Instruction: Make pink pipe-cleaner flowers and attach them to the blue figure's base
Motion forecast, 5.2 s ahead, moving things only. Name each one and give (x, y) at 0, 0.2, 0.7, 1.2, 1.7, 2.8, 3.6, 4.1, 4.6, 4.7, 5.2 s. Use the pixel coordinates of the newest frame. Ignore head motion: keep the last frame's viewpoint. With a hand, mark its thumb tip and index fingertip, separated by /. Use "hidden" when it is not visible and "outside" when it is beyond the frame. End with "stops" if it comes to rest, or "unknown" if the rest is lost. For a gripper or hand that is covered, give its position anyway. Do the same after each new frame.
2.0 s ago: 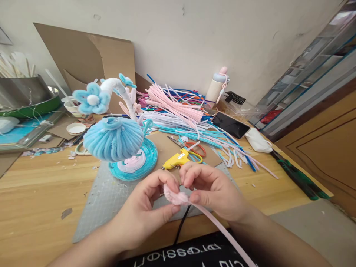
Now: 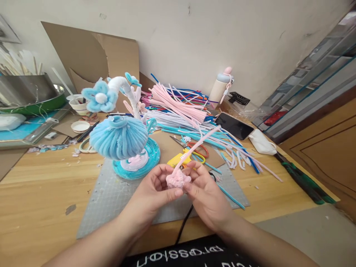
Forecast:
pink pipe-cleaner flower with long stem: (178, 180) (182, 180) (182, 182) (185, 183) (186, 184) (184, 187) (178, 185) (177, 183) (177, 184) stops
yellow hot glue gun: (180, 159) (180, 159) (180, 159) (180, 159) (180, 159) (182, 160) (271, 147) (240, 185) (249, 207) (252, 213) (254, 227)
left hand: (185, 189)/(175, 175) (172, 171)/(176, 175) (178, 180)/(177, 185) (178, 181)/(175, 182) (179, 184)/(176, 181) (176, 194)/(184, 195) (185, 191)/(179, 187) (181, 184)/(178, 185) (172, 192)/(179, 192) stops
right hand: (186, 183)/(189, 168) (191, 180)/(194, 165) (189, 184)/(193, 165) (189, 188)/(197, 167) (188, 188)/(197, 169) (189, 169)/(193, 167) (250, 153)/(246, 153) (244, 190)/(225, 193) unknown

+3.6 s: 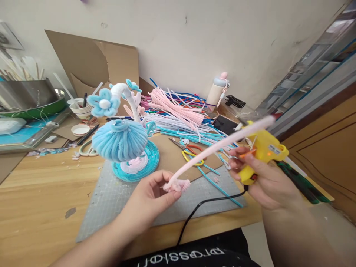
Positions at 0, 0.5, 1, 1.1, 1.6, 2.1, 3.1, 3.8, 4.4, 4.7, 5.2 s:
yellow hot glue gun: (264, 148) (236, 184) (244, 204) (246, 209) (247, 222) (245, 220) (246, 217) (249, 220) (247, 214) (250, 220) (249, 211)
left hand: (184, 191)/(178, 187) (180, 184)/(178, 186) (172, 192)/(179, 192) stops
right hand: (245, 154)/(242, 154) (240, 189)/(222, 193) unknown

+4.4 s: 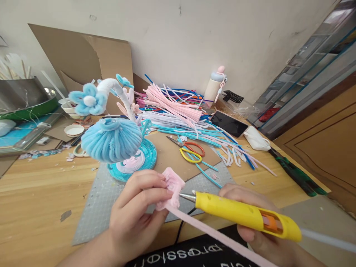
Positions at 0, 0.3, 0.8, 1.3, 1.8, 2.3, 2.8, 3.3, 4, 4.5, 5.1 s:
yellow hot glue gun: (244, 214) (247, 222) (246, 211) (244, 210) (242, 214) (246, 209) (246, 212) (213, 158) (172, 161) stops
left hand: (165, 195)/(173, 195) (165, 196)/(173, 197) (166, 194)/(173, 195) (166, 194)/(172, 195) (167, 193)/(173, 194) (167, 194)/(171, 195) (167, 193)/(171, 194) (172, 198)/(177, 198) (182, 189)/(177, 188) (184, 192)/(178, 192) (178, 184)/(179, 185)
right hand: (246, 242)/(226, 219) (254, 254)/(226, 221) (244, 233)/(230, 219) (242, 231)/(232, 219) (238, 243)/(225, 214) (243, 229)/(228, 215) (243, 230)/(229, 216) (214, 165)/(204, 164) (223, 176)/(218, 179) (192, 176)/(184, 178) (194, 185)/(182, 182)

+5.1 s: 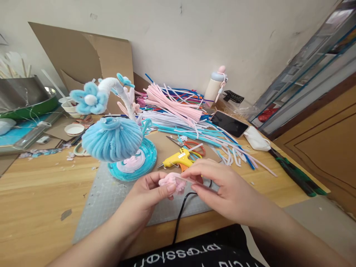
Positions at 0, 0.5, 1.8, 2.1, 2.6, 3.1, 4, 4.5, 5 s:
pink pipe-cleaner flower with long stem: (174, 183) (176, 190) (166, 179) (167, 181) (168, 181) (168, 183) (169, 185) stops
left hand: (178, 184)/(180, 185) (178, 190)/(182, 192) (169, 169)/(174, 176) (170, 173)/(175, 181) (170, 172)/(175, 180) (170, 174)/(176, 181) (172, 175)/(177, 184) (173, 178)/(178, 185) (174, 178)/(179, 184)
right hand: (195, 184)/(182, 181) (194, 185)/(186, 190) (180, 162)/(178, 157) (177, 171)/(173, 169) (175, 172)/(172, 170) (174, 173)/(173, 173) (173, 181)/(175, 177) (172, 181)/(177, 179) (174, 178)/(175, 178)

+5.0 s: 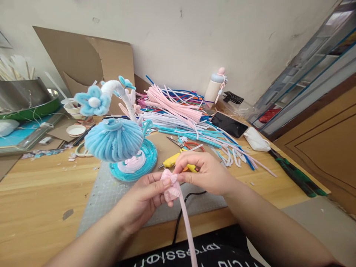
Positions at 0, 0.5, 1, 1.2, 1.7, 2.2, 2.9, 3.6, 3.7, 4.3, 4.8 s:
pink pipe-cleaner flower with long stem: (170, 186) (167, 178) (170, 179) (170, 180) (169, 179) (171, 182) (185, 191) (180, 179) (183, 180) (181, 189) (187, 191)
left hand: (174, 178)/(180, 184) (170, 174)/(174, 176) (176, 179)/(173, 176) (178, 181)/(173, 178) (173, 179)/(173, 177) (172, 177)/(173, 181) (177, 201)/(183, 201) (167, 168)/(174, 175) (166, 169)/(166, 177) (177, 184)/(178, 189) (170, 172)/(165, 184)
right hand: (175, 178)/(176, 178) (183, 172)/(175, 164) (182, 178)/(176, 176) (186, 176)/(180, 174) (185, 180)/(179, 179) (210, 150)/(183, 168) (198, 157)/(204, 165) (187, 177)/(178, 178) (191, 177)/(182, 178) (190, 191)/(179, 184) (197, 192)/(187, 189)

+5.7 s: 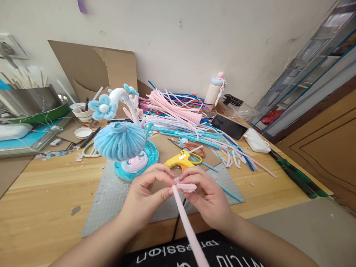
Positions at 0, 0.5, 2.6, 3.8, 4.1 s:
pink pipe-cleaner flower with long stem: (184, 186) (186, 186) (180, 190) (181, 206) (181, 207)
scissors with red and yellow handles: (191, 152) (191, 152) (258, 167) (200, 197) (200, 197)
left hand: (176, 188)/(176, 185) (179, 196)/(178, 177) (179, 192)/(179, 176) (175, 199)/(182, 185) (175, 200)/(182, 187)
right hand: (184, 191)/(179, 187) (187, 193)/(184, 188) (237, 180)/(234, 178) (189, 205)/(204, 196) (190, 203)/(203, 200)

